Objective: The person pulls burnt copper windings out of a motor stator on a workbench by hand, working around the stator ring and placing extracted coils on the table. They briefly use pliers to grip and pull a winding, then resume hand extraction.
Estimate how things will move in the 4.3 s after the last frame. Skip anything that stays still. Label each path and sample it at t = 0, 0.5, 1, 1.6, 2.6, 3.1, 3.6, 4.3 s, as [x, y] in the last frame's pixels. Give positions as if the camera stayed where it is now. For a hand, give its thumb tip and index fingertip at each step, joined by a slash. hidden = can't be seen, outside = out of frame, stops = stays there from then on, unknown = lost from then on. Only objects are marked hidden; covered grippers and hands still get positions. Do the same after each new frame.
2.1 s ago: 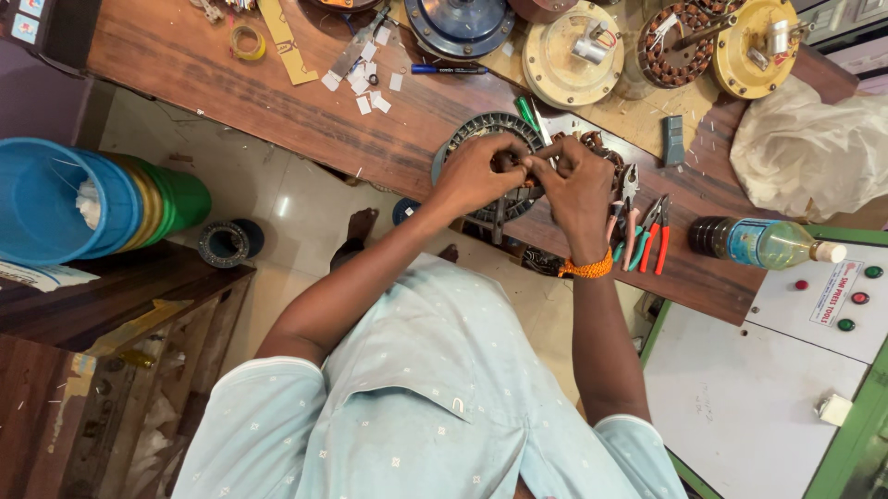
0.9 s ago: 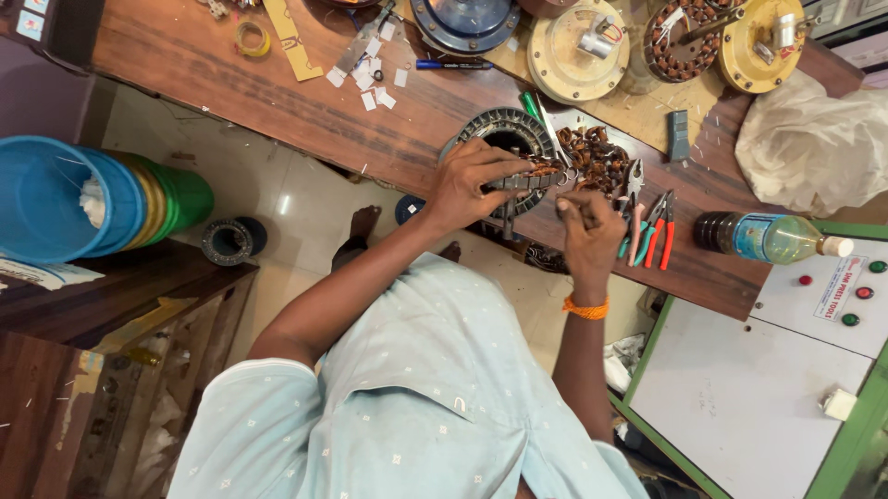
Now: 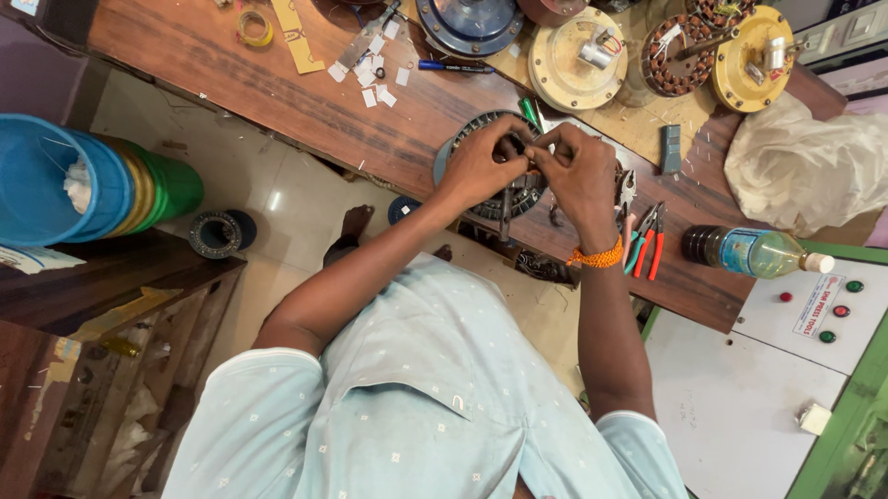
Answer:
small fan stator with copper windings and shaft: [511, 172] [511, 183] [516, 188] [519, 178] [504, 177] [491, 187] [479, 184] [497, 179]
left hand: [531, 160]/[526, 143] [507, 176]/[520, 165] [525, 217]/[529, 174] [524, 193]/[523, 165] [523, 181]/[513, 148] [490, 179]/[501, 169] [477, 183]/[491, 163] [504, 203]/[514, 176]
right hand: [529, 152]/[542, 148] [516, 202]/[525, 210] [525, 212]/[527, 219] [557, 211]/[562, 212] [530, 159]/[535, 153] [498, 205]/[509, 203] [488, 206]/[490, 216] [522, 198]/[530, 199]

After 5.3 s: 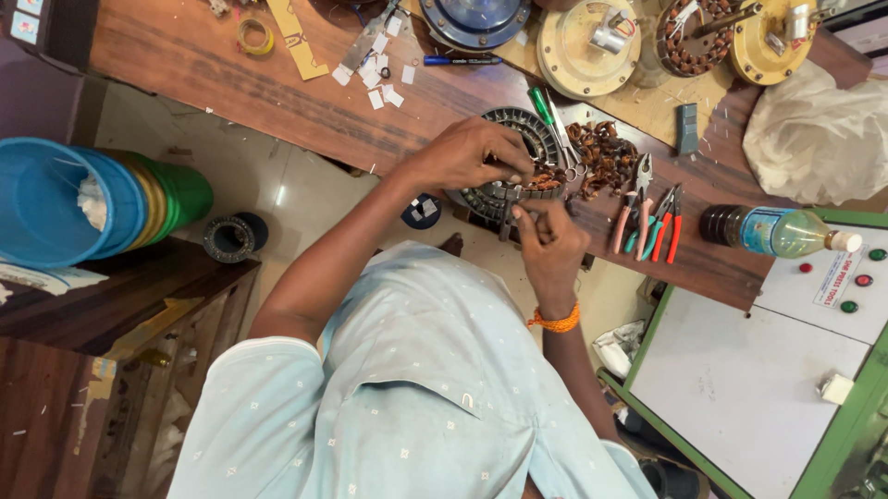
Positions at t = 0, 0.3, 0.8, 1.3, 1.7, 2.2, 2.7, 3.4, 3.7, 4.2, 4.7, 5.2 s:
left hand: [515, 184]/[528, 174] [501, 209]/[518, 177] [512, 215]/[527, 185] [523, 216]/[534, 185] [537, 212]/[543, 182] [545, 210]/[553, 178] [549, 205]/[547, 171] [526, 196]/[542, 189] [511, 197]/[528, 188] [522, 216]/[527, 187] [523, 215]/[529, 185] [532, 178]/[535, 155]
right hand: [518, 210]/[526, 209] [511, 213]/[515, 225] [545, 211]/[552, 208] [543, 193]/[555, 188] [552, 190]/[567, 181] [562, 175]/[577, 177] [555, 159]/[565, 157] [530, 221]/[540, 222] [507, 220]/[514, 227] [537, 218]/[539, 218] [546, 193]/[552, 190] [531, 163]/[552, 158]

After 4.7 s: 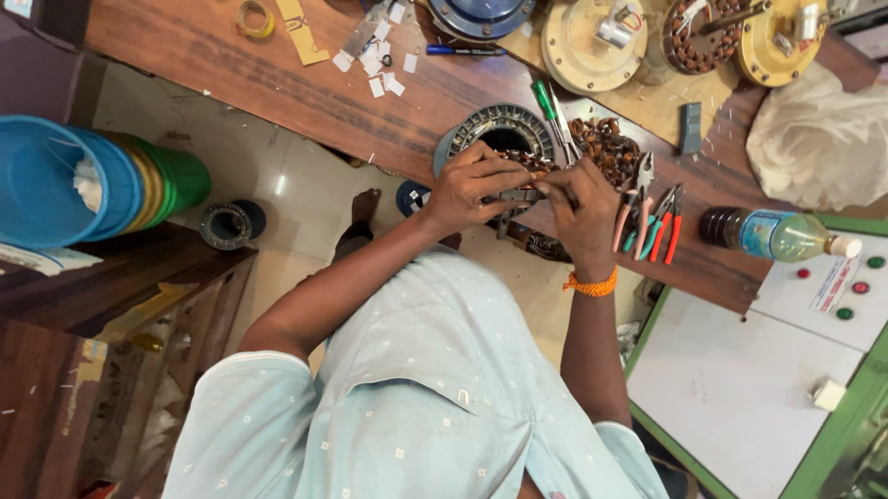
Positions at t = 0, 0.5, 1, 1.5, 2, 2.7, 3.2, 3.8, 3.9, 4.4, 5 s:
small fan stator with copper windings and shaft: [509, 182] [509, 172] [509, 186] [505, 182] [512, 180] [511, 173] [510, 180] [508, 178] [508, 178] [506, 173] [513, 157]
left hand: [520, 206]/[527, 175] [531, 168]/[534, 145] [509, 187]/[521, 179] [512, 214]/[516, 173] [518, 205]/[520, 177] [531, 183]/[518, 153] [507, 180]/[517, 171] [511, 206]/[527, 172] [512, 204]/[526, 173] [505, 191]/[522, 164] [523, 156]/[517, 123]
right hand: [544, 183]/[550, 181] [530, 152]/[551, 148] [514, 208]/[521, 217] [517, 207]/[519, 216] [544, 190]/[548, 186] [538, 157]/[547, 151] [512, 209]/[522, 215] [532, 205]/[533, 208] [542, 203]/[547, 201] [534, 184]/[541, 175] [532, 133]/[546, 130]

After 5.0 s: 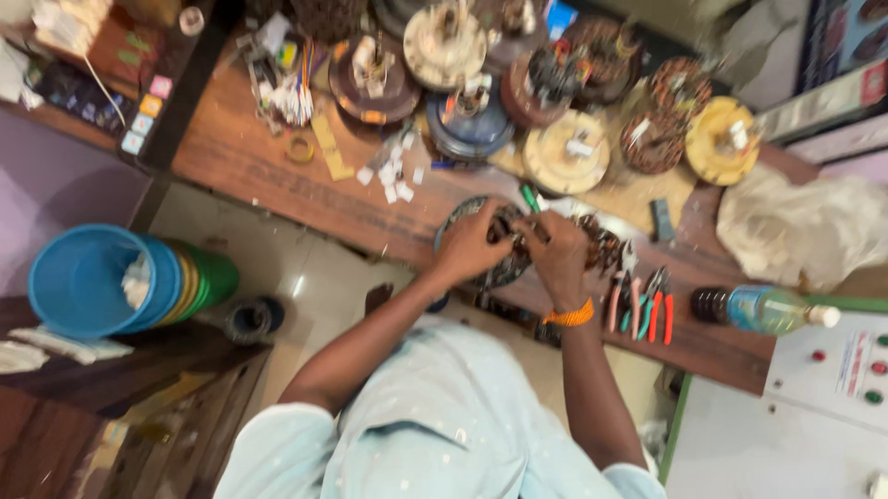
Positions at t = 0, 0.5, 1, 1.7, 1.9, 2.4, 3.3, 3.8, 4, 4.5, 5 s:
small fan stator with copper windings and shaft: [502, 244] [480, 258] stops
left hand: [511, 243]/[505, 217] [475, 259]/[485, 251] [486, 275]/[480, 247] [500, 262]/[490, 233] [506, 248]/[506, 235] [478, 261]/[485, 251] [489, 269]/[497, 248] [494, 269]/[497, 246] stops
right hand: [516, 223]/[527, 221] [475, 282]/[483, 284] [500, 283]/[504, 285] [507, 237]/[513, 232] [510, 236]/[522, 231] [478, 287]/[484, 289] [513, 253]/[514, 249] [510, 248]/[518, 246] [516, 250]/[522, 247] [519, 252]/[521, 246] [524, 254]/[520, 248]

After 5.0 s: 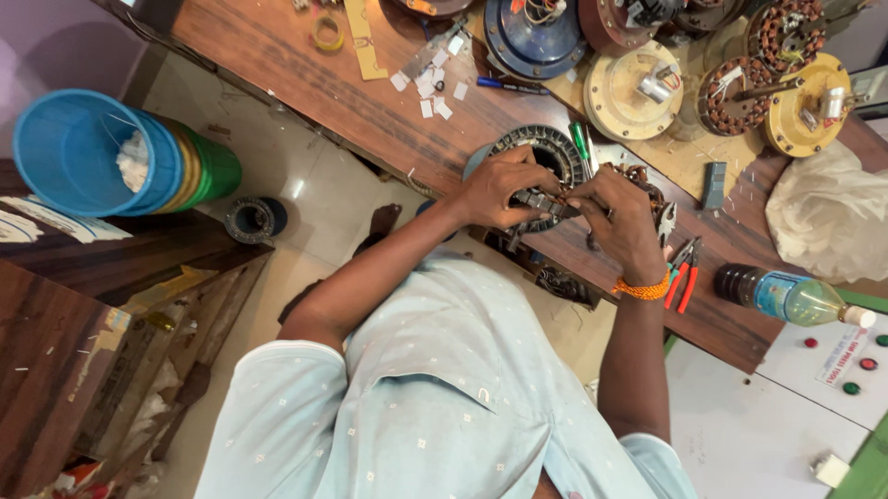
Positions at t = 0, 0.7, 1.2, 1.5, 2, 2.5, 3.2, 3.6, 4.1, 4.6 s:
left hand: [543, 216]/[552, 190] [542, 217]/[554, 189] [549, 207]/[553, 171] [541, 179]/[548, 174] [523, 196]/[533, 187] [519, 218]/[540, 187] [538, 225]/[547, 200] [545, 226]/[553, 191] [534, 204]/[542, 194] [532, 211]/[544, 203]
right hand: [575, 203]/[575, 196] [572, 210]/[571, 200] [566, 155]/[571, 153] [568, 165]/[576, 162] [535, 211]/[545, 213] [517, 224]/[521, 234] [565, 215]/[571, 211] [563, 191]/[569, 186] [544, 218]/[553, 213] [519, 240]/[524, 244]

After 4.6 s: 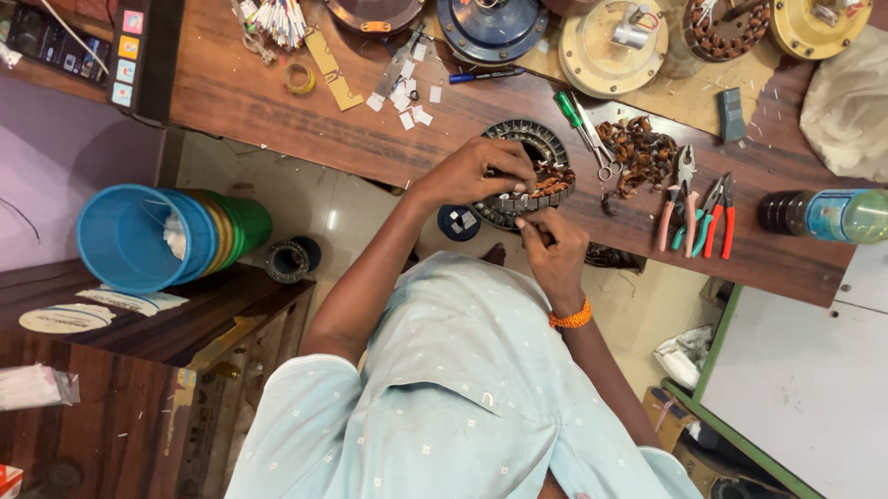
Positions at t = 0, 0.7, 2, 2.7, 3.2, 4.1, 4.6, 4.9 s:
left hand: [524, 192]/[534, 181] [533, 210]/[542, 180] [526, 195]/[535, 184] [539, 212]/[550, 180] [547, 208]/[551, 179] stops
right hand: [522, 222]/[528, 225] [559, 196]/[564, 193] [537, 225]/[542, 228] [562, 193]/[568, 188] [562, 179]/[571, 174] [576, 188]/[578, 180] [572, 174]/[571, 168] [570, 176]/[568, 170]

